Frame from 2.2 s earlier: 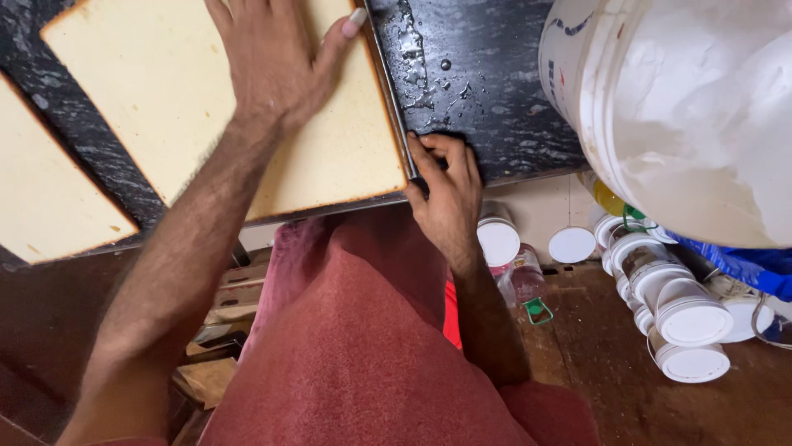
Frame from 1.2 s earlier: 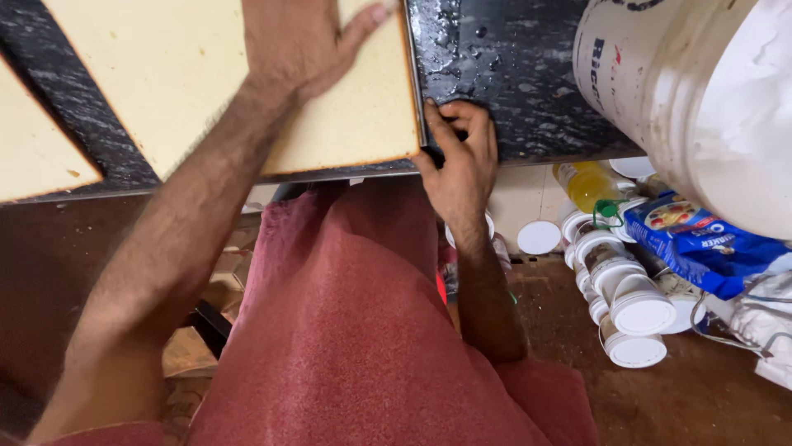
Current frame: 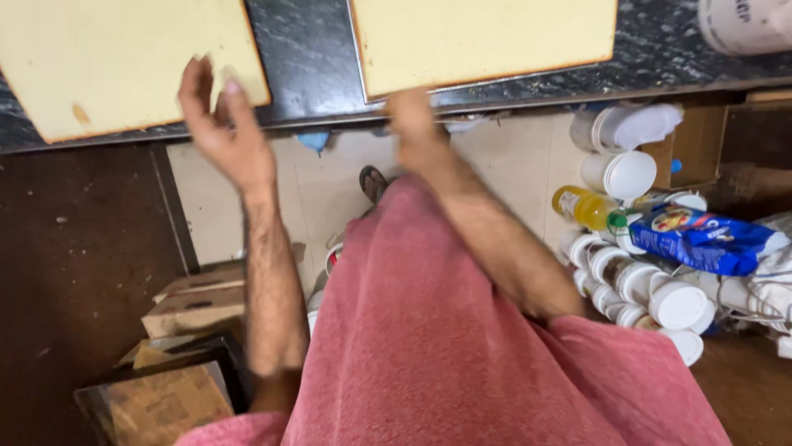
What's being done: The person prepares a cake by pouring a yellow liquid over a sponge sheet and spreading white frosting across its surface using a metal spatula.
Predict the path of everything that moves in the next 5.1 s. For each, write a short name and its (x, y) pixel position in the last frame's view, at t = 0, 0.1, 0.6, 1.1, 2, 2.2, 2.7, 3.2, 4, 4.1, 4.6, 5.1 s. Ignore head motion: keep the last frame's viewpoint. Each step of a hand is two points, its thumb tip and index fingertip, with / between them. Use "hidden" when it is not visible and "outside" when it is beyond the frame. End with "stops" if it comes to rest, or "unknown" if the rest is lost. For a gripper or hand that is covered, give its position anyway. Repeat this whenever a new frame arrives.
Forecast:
rectangular sponge cake sheet: (483, 31) (483, 31) (483, 31) outside (461, 29) (470, 32) (459, 36) outside (565, 1) outside outside (594, 5)
left hand: (230, 86)/(194, 62) (221, 84)/(184, 62) (430, 75)/(418, 49) outside (580, 32)/outside (562, 58)/outside (619, 46)/outside (635, 16)/outside outside outside (362, 21)/(339, 3) (516, 35)/outside
right hand: (390, 110)/(382, 105) (330, 120)/(328, 115) outside (612, 72)/(644, 16) (600, 73)/(621, 35) (605, 70)/(626, 33) (600, 76)/(620, 40) (603, 81)/(610, 31) outside outside outside (624, 85)/(578, 57)

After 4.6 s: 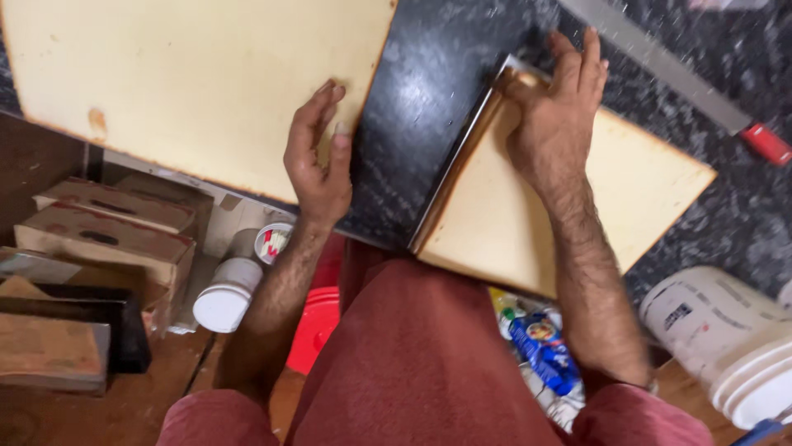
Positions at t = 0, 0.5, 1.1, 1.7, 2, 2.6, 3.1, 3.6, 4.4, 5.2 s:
rectangular sponge cake sheet: (557, 192) (572, 214) (558, 133) stops
large white frosting bucket: (724, 347) (724, 347) (724, 347) (784, 279) outside outside stops
blue-handled metal spatula: (767, 434) (767, 434) (767, 434) outside outside outside stops
small white bucket of yellow syrup: hidden hidden outside outside outside outside outside (789, 321) stops
small clear plastic cup: hidden hidden hidden hidden hidden (777, 332) (777, 332) (777, 332) (741, 271) (732, 265)
left hand: (341, 130)/(326, 89) (484, 214)/(467, 151) (581, 201)/(577, 151) outside outside (773, 199)/(783, 166) (730, 188)/(740, 120) (664, 255)/(681, 185) (432, 85)/(408, 32) (384, 85)/(375, 27)
right hand: (526, 105)/(498, 84) (537, 310)/(518, 268) (676, 398)/(720, 395) (779, 393)/(781, 385) outside (776, 379)/outside (765, 359)/(784, 347) (774, 312)/(782, 307) (757, 289)/(773, 273) (736, 289)/(740, 266)

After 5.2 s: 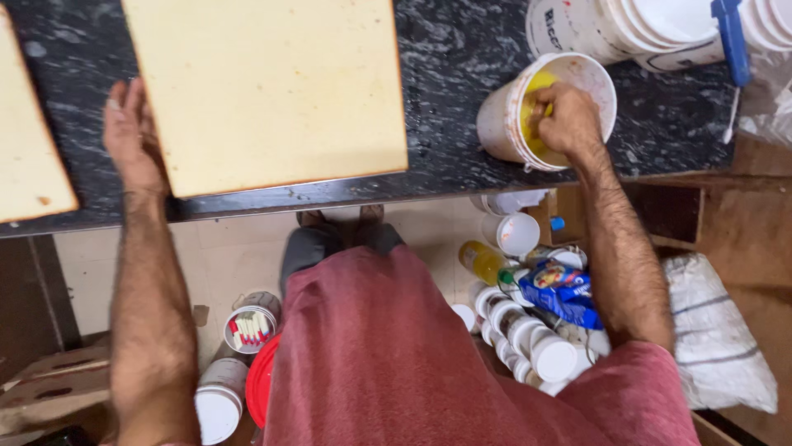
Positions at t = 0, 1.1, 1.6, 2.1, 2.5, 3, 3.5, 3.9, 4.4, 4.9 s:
small clear plastic cup: (542, 105) (540, 86) (562, 87) (506, 62) (330, 84) (255, 85) (222, 16) outside outside outside
left hand: (113, 107)/(116, 83) (141, 104)/(131, 79) (152, 103)/(139, 78) (198, 133)/(165, 96) (265, 186)/(174, 112) (261, 163)/(174, 106) (251, 125)/(172, 65) (246, 68)/(168, 10) (255, 43)/outside (367, 79)/outside
right hand: (544, 118)/(533, 99) (538, 96)/(527, 78) (589, 99)/(587, 74) (525, 72)/(520, 47) (328, 76)/(316, 55) (242, 78)/(228, 56) (211, 8)/outside outside outside outside

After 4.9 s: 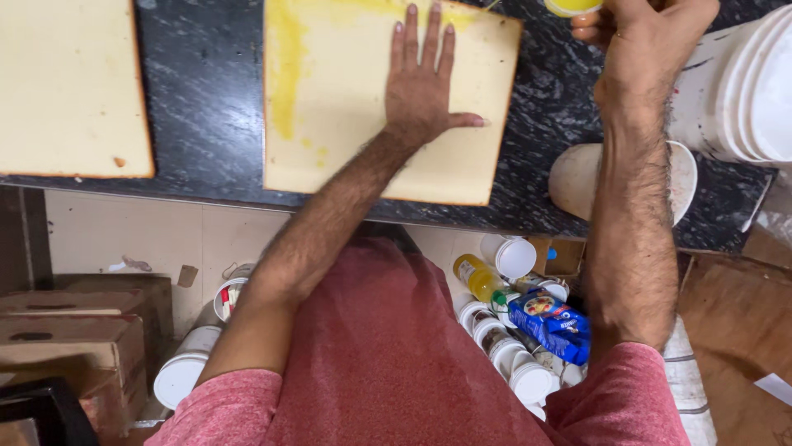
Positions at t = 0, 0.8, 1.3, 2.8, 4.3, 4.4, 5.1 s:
small clear plastic cup: (573, 6) outside hidden outside (571, 41) (574, 46) (592, 98)
left hand: (484, 123)/(445, 24) (410, 76)/outside (363, 46)/outside (429, 97)/outside (484, 198)/(486, 100) (478, 204)/(485, 107) (434, 137)/(363, 46)

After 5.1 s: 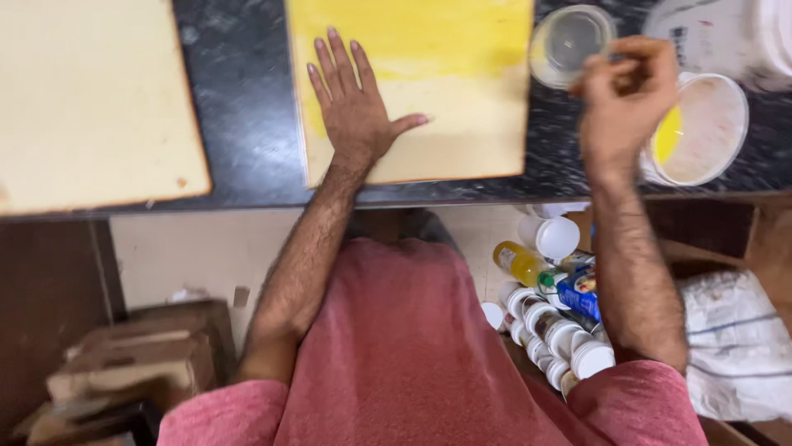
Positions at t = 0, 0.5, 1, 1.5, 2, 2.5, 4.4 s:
small clear plastic cup: (573, 47) (632, 123) (644, 115) (679, 124) (722, 110) (460, 9) (432, 19)
left hand: (429, 119)/(349, 45) (463, 144)/(396, 66) (488, 169)/(425, 103) (489, 166)/(446, 90) (468, 168)/(433, 92) (349, 88)/(274, 24) (370, 105)/(303, 58)
right hand: (590, 66)/(603, 62) (643, 125)/(637, 110) (652, 124)/(639, 103) (708, 131)/(705, 108) (744, 119)/(749, 90) (496, 9)/outside outside

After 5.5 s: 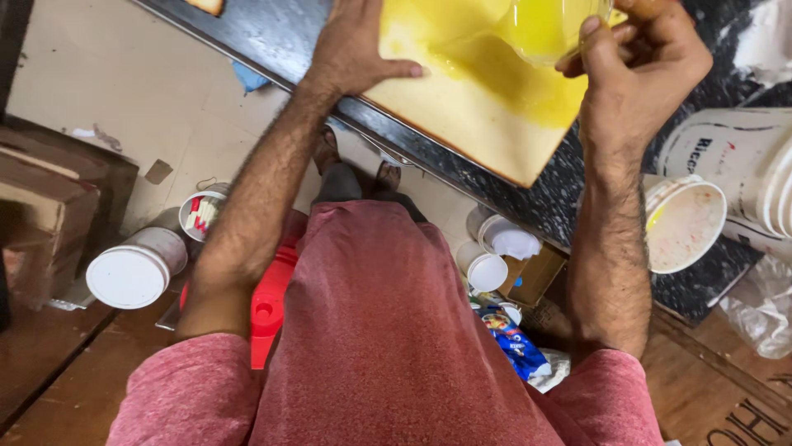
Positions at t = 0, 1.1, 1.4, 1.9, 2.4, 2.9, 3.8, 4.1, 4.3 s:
small clear plastic cup: (551, 25) (610, 109) (562, 69) outside outside outside (703, 232) (637, 225) (634, 228)
left hand: (421, 70)/outside (470, 165)/(472, 59) (441, 84)/outside (438, 70)/outside (449, 34)/outside (454, 84)/outside (476, 150)/(456, 50) (478, 163)/(457, 66) (465, 173)/(440, 78)
right hand: (598, 17)/(603, 2) (635, 121)/(643, 116) (588, 78)/(605, 76) outside outside outside (725, 242)/(740, 235) (639, 233)/(637, 212) (629, 237)/(623, 216)

